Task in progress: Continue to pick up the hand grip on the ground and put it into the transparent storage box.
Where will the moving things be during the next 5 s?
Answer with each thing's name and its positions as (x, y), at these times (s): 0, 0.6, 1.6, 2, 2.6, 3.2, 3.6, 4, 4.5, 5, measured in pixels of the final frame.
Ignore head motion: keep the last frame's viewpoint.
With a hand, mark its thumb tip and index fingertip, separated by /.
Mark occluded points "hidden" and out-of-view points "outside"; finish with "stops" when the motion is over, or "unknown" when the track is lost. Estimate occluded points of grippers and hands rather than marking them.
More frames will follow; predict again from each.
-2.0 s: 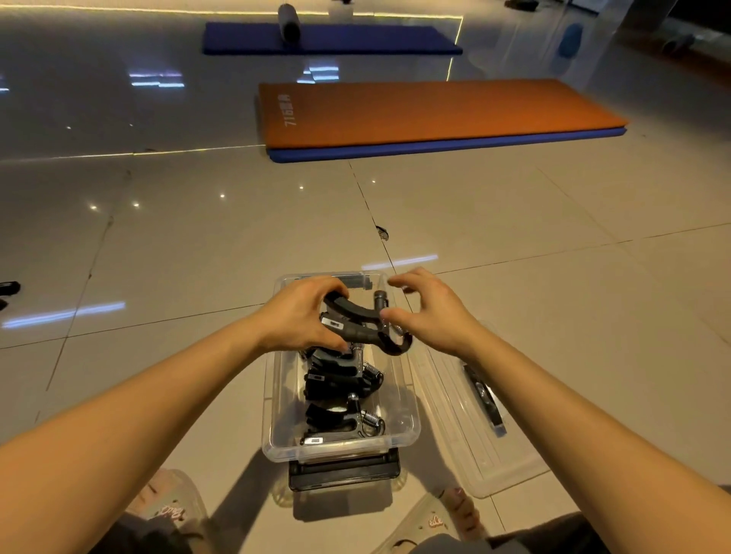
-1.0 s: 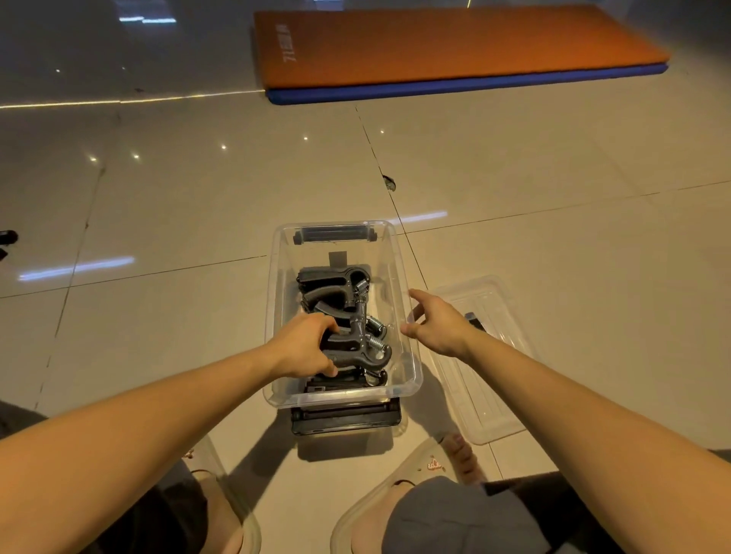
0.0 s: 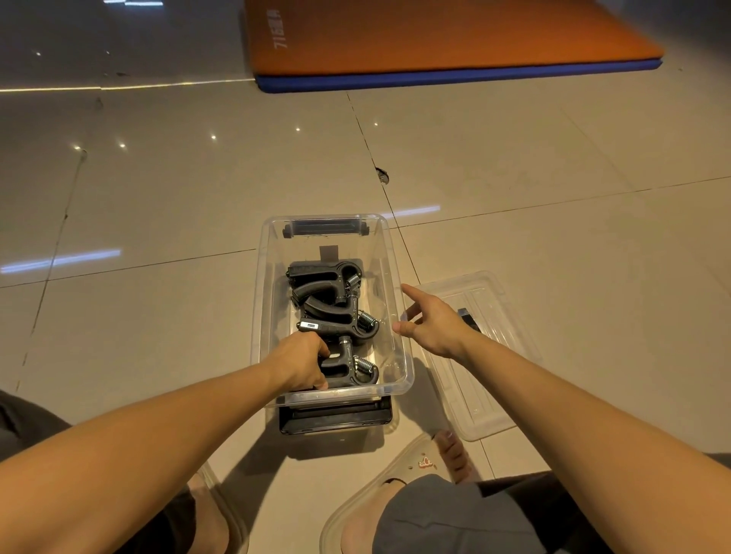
black hand grip: hidden hidden outside outside outside outside outside outside outside (93, 190)
black hand grip: outside outside outside outside outside outside outside outside outside (267, 254)
left hand: (328, 380)/(328, 345) (327, 350)/(327, 324) outside outside outside outside outside outside outside (101, 194)/(17, 24)
right hand: (391, 324)/(402, 283) (379, 326)/(401, 278) outside outside outside outside outside outside outside (209, 335)/(233, 221)

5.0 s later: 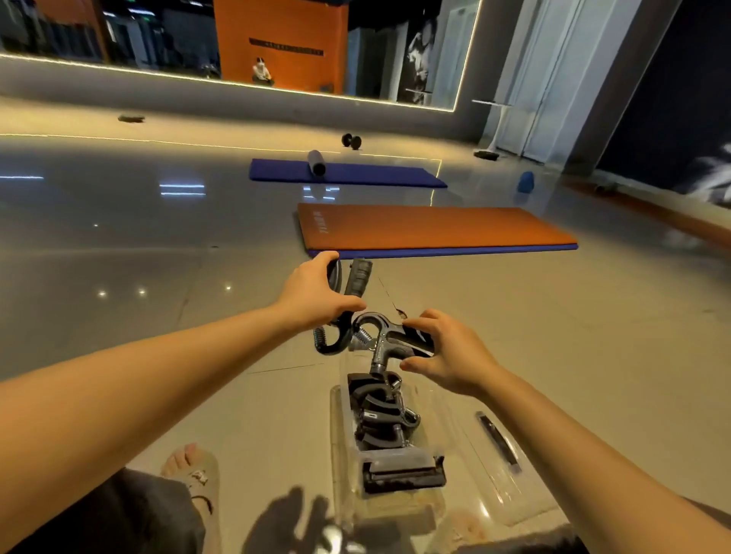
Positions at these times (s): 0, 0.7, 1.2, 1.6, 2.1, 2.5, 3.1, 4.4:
black hand grip: (342, 305) (378, 360) (387, 383) (386, 395) (386, 394) (386, 398) (386, 374) (391, 359)
black hand grip: (388, 342) (432, 383) (435, 371) (430, 370) (427, 367) (428, 366) (428, 365) (425, 351)
left hand: (369, 304)/(339, 253) (396, 358)/(372, 328) (404, 387)/(384, 357) (395, 398)/(373, 373) (376, 394)/(401, 375) (376, 398)/(391, 384) (381, 381)/(366, 372) (414, 345)/(402, 344)
right hand: (396, 361)/(400, 317) (436, 392)/(438, 370) (438, 380)/(441, 361) (433, 378)/(435, 360) (432, 374)/(434, 356) (432, 375)/(434, 356) (432, 374)/(433, 357) (426, 361)/(433, 344)

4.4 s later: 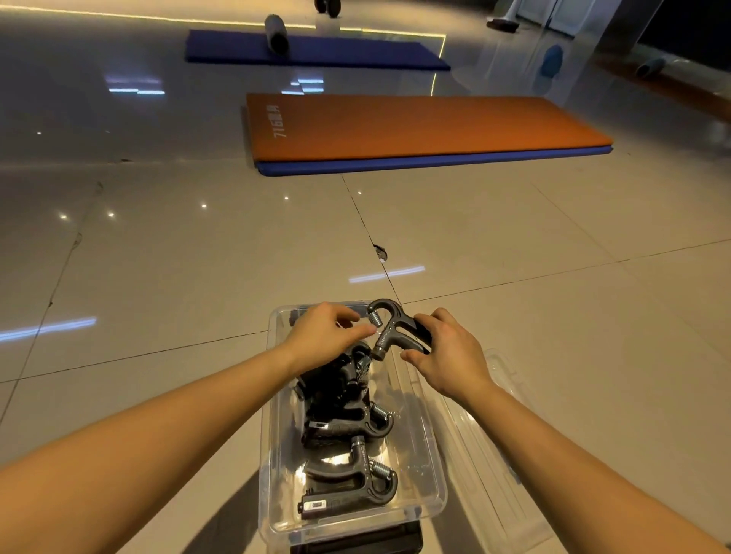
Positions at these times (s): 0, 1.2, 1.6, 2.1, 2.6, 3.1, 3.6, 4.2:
black hand grip: (399, 329) (388, 311) (363, 371) (357, 410) (355, 409) (346, 414) hidden hidden
left hand: (378, 326)/(363, 317) (380, 339)/(373, 294) (347, 386)/(356, 344) (344, 427)/(354, 381) (343, 428)/(343, 382) (338, 404)/(333, 364) (35, 362)/(47, 314) unknown
right hand: (398, 348)/(411, 317) (425, 297)/(422, 304) (403, 342)/(410, 326) (406, 359)/(405, 326) (405, 359)/(405, 327) (401, 361)/(410, 332) (127, 334)/(172, 295) outside

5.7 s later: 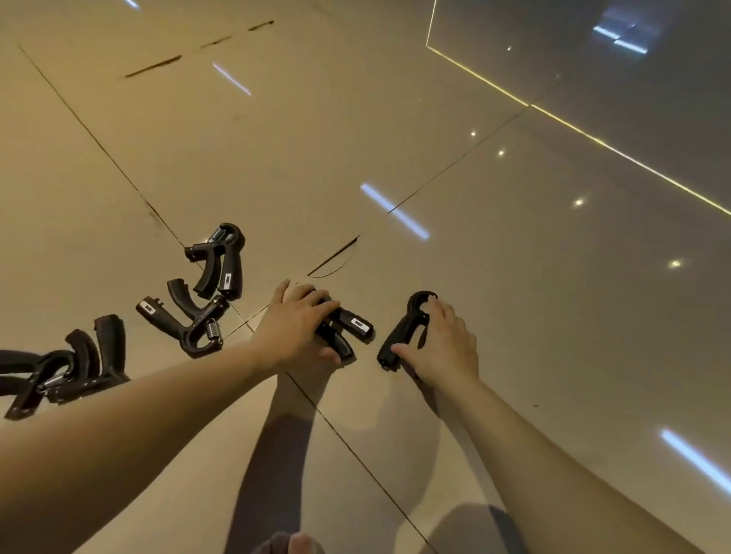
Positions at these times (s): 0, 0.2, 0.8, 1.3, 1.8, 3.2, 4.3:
black hand grip: (332, 328) (330, 326) (319, 359) (478, 498) hidden hidden hidden
black hand grip: (410, 329) (410, 328) (440, 351) (628, 441) hidden hidden hidden
left hand: (344, 353)/(338, 304) (351, 346)/(331, 312) (336, 373)/(320, 334) (489, 480)/(467, 393) unknown
right hand: (392, 345)/(434, 296) (386, 339)/(446, 299) (426, 392)/(454, 368) (620, 553)/(686, 479) unknown

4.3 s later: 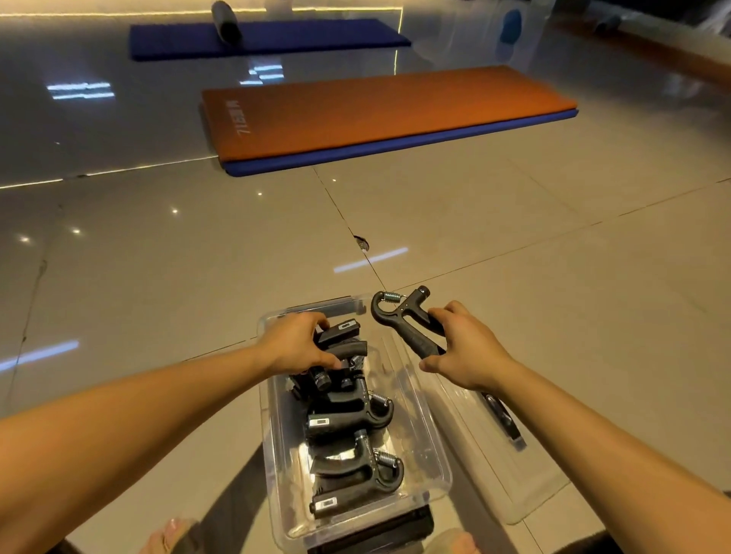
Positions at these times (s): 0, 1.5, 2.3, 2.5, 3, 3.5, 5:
black hand grip: (331, 350) (275, 315) (281, 313) (280, 312) (279, 312) (278, 314) (303, 315)
black hand grip: (409, 321) (329, 371) (324, 365) (320, 360) (321, 355) (324, 356) (310, 365)
left hand: (344, 362)/(331, 325) (291, 324)/(283, 293) (296, 322)/(290, 289) (297, 323)/(290, 289) (296, 323)/(291, 289) (294, 325)/(290, 293) (313, 327)/(317, 292)
right hand: (415, 363)/(424, 321) (354, 358)/(352, 351) (346, 364)/(349, 364) (338, 364)/(344, 366) (336, 370)/(345, 381) (343, 367)/(353, 376) (362, 311)/(360, 324)

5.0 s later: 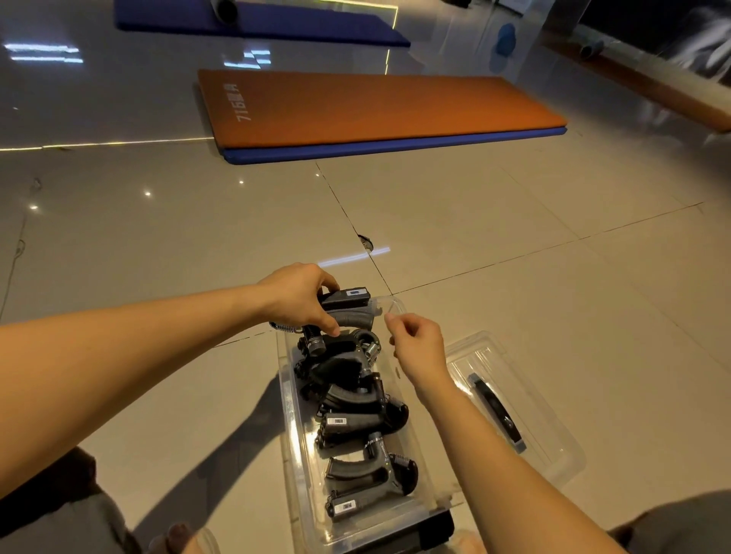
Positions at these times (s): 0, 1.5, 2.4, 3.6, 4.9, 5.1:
black hand grip: (329, 315) (404, 339) (372, 453) (364, 476) hidden hidden
left hand: (341, 328)/(341, 292) (381, 345)/(386, 346) (346, 408)/(355, 378) (299, 432)/(301, 328) outside unknown
right hand: (389, 314)/(384, 327) (426, 336)/(451, 305) (390, 482)/(382, 395) (391, 490)/(379, 422) (53, 493)/(106, 416) outside

